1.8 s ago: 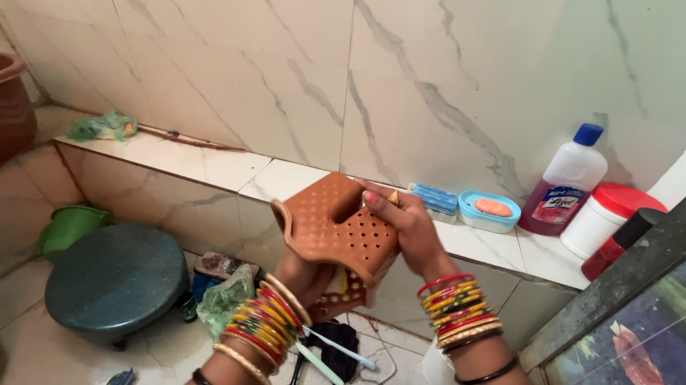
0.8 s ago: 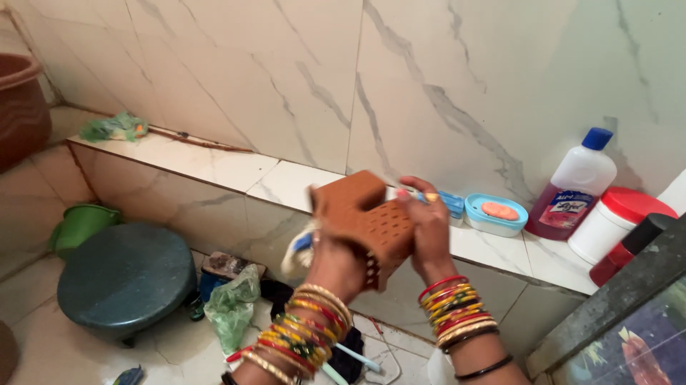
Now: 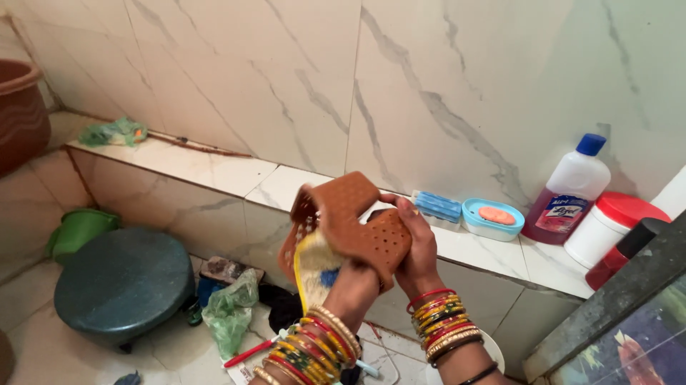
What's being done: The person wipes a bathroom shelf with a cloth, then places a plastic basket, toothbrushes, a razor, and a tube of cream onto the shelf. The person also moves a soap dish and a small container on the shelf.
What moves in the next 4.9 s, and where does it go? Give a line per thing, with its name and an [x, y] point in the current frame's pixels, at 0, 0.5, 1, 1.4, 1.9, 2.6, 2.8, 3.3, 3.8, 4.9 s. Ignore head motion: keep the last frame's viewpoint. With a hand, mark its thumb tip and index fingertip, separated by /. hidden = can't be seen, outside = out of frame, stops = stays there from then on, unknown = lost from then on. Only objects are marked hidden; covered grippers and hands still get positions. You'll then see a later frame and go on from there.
brown perforated plastic basket: [345, 227] [337, 238] [333, 244] [335, 245] [334, 236] [331, 236] [326, 249] [322, 254] [320, 249] [310, 266]
yellow-edged cloth with colored spots: [316, 267] [302, 268] [304, 276] [310, 281] [296, 274] hidden hidden hidden hidden hidden
left hand: [381, 253]/[387, 229] [363, 288]/[369, 270] [378, 281]/[384, 251] [390, 285]/[389, 257] [374, 275]/[372, 252] [378, 261]/[378, 244] [379, 262]/[379, 246] [377, 259]/[379, 246] [361, 251]/[365, 242] [371, 261]/[376, 249]
right hand: [405, 201]/[382, 198] [379, 204]/[370, 219] [381, 206]/[368, 218] [402, 204]/[378, 210] [383, 196]/[368, 209] [387, 202]/[369, 206] [390, 211]/[365, 213] [374, 205]/[356, 214] [343, 210]/[339, 218] [356, 211]/[335, 222]

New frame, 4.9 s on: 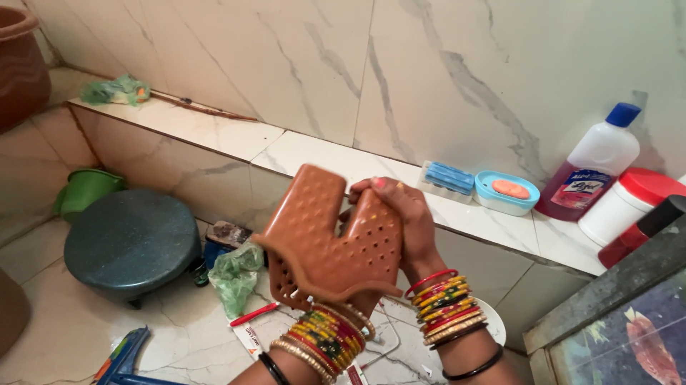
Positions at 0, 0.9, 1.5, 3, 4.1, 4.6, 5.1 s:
brown perforated plastic basket: [330, 237] [325, 227] [338, 224] [438, 195] [426, 202] [389, 217] [422, 191]
yellow-edged cloth with colored spots: hidden hidden [323, 257] [394, 213] [341, 180] [390, 262] [390, 230]
left hand: [391, 235]/[395, 224] [369, 217]/[379, 206] [395, 251]/[396, 231] [375, 190]/[390, 171] [311, 139]/[314, 136] [381, 230]/[385, 216] [425, 254]/[435, 244]
right hand: [381, 181]/[357, 192] [379, 182]/[362, 171] [377, 181]/[350, 188] [466, 153]/[424, 160] [464, 171]/[435, 166] [444, 168]/[401, 174] [496, 174]/[454, 165]

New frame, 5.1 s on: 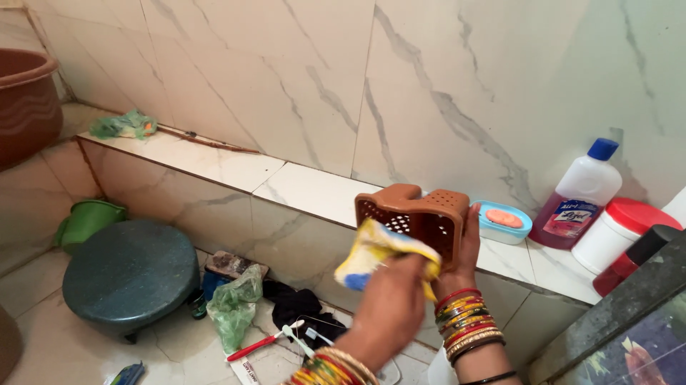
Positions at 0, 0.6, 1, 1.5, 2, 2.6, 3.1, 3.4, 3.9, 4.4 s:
brown perforated plastic basket: [413, 219] [387, 225] [340, 260] [391, 231] [366, 249] [365, 235] [386, 222] [375, 201] [404, 206] [392, 212]
yellow-edged cloth with colored spots: [381, 257] [392, 207] [308, 210] [375, 229] [348, 195] [335, 220] [361, 211] [340, 212] [346, 215] [350, 230]
left hand: [414, 280]/[424, 270] [394, 224]/[398, 198] [295, 174]/[308, 168] [376, 212]/[379, 194] [336, 173]/[364, 177] [322, 195]/[344, 189] [403, 248]/[376, 191] [384, 243]/[355, 185] [384, 264]/[367, 207] [385, 264]/[373, 216]
right hand: [480, 203]/[442, 194] [431, 196]/[411, 189] [371, 230]/[349, 211] [412, 208]/[411, 190] [370, 241]/[398, 183] [358, 231]/[403, 183] [427, 204]/[420, 177] [441, 198]/[443, 183] [436, 191]/[420, 186] [403, 200]/[409, 183]

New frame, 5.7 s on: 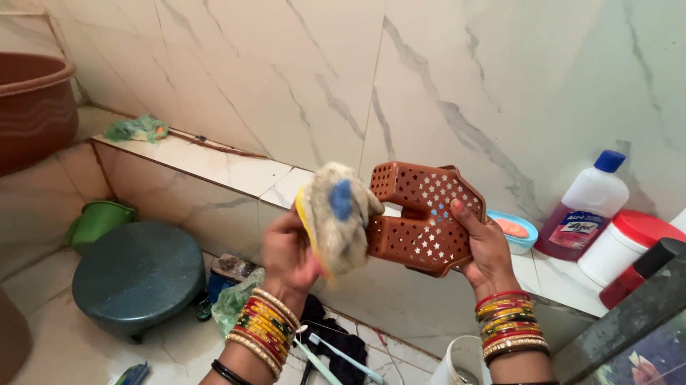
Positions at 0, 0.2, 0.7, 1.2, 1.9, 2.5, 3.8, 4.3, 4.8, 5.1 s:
brown perforated plastic basket: [423, 217] [422, 218] [392, 235] [382, 227] [383, 230] [352, 202] [356, 222] [352, 228] [365, 210] [344, 191]
yellow-edged cloth with colored spots: [337, 219] [349, 235] [358, 283] [349, 263] [356, 235] [325, 211] [318, 230] [305, 240] [315, 246] [322, 242]
left hand: [301, 209]/[317, 188] [355, 216]/[358, 199] [390, 275]/[366, 261] [367, 259]/[368, 248] [359, 229]/[369, 202] [369, 228]/[352, 188] [328, 197]/[319, 194] [291, 184]/[293, 205] [326, 203]/[324, 195] [319, 197]/[301, 216]
right hand: [457, 202]/[449, 199] [447, 202]/[443, 200] [406, 230]/[404, 213] [395, 225]/[396, 212] [419, 205]/[399, 203] [379, 205]/[363, 185] [362, 264]/[330, 234] [361, 261]/[329, 256] [376, 241]/[362, 246] [376, 218]/[402, 174]

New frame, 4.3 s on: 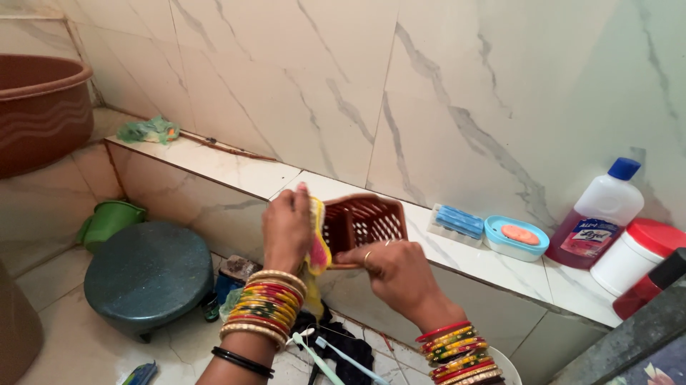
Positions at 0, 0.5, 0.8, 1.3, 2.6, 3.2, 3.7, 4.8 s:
brown perforated plastic basket: [362, 230] [376, 212] [355, 193] [381, 210] [353, 229] [360, 244] [363, 254] [394, 232]
yellow-edged cloth with colored spots: [315, 241] [325, 246] [332, 242] [344, 251] [308, 241] [307, 277] [304, 198] [319, 212]
left hand: [303, 185]/[304, 206] [338, 204]/[335, 196] [330, 198]/[312, 217] [336, 208]/[346, 214] [291, 201]/[304, 197] [321, 200]/[305, 228] [279, 172]/[296, 165] [301, 188]/[303, 176]
right hand: [372, 263]/[340, 257] [387, 243]/[372, 248] [388, 220]/[414, 176] [408, 217]/[398, 216] [383, 228]/[382, 217] [395, 233]/[387, 224] [387, 239]/[383, 228] [418, 208]/[424, 203]

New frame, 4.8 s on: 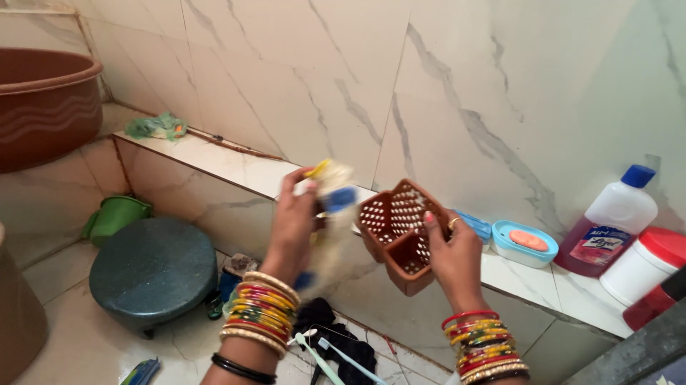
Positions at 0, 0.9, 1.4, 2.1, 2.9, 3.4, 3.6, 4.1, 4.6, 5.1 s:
brown perforated plastic basket: [403, 235] [364, 251] [379, 232] [387, 208] [389, 195] stops
yellow-edged cloth with colored spots: [328, 214] [327, 284] [340, 276] [337, 239] [384, 242] [401, 252] [407, 256] [468, 312] [466, 307] [466, 269]
clear soap dish with blue soap bar: [474, 228] [474, 228] [474, 228] [460, 213] [461, 234] [516, 277] [524, 277] [531, 274] [527, 274] [536, 267]
left hand: [311, 189]/[312, 178] [363, 270]/[373, 240] [388, 231]/[378, 240] [388, 213]/[378, 208] [410, 218]/[400, 178] [415, 216]/[399, 176] [434, 217]/[424, 201] [504, 283]/[496, 263] [506, 283]/[494, 264] [465, 216]/[457, 209]
right hand: [428, 212]/[434, 207] [390, 244]/[377, 230] [418, 229]/[405, 213] [446, 211]/[462, 196] [450, 262]/[465, 224] [515, 313]/[527, 263] [516, 305]/[553, 263] [533, 297]/[548, 269] [528, 299]/[545, 266] [466, 279]/[461, 248]

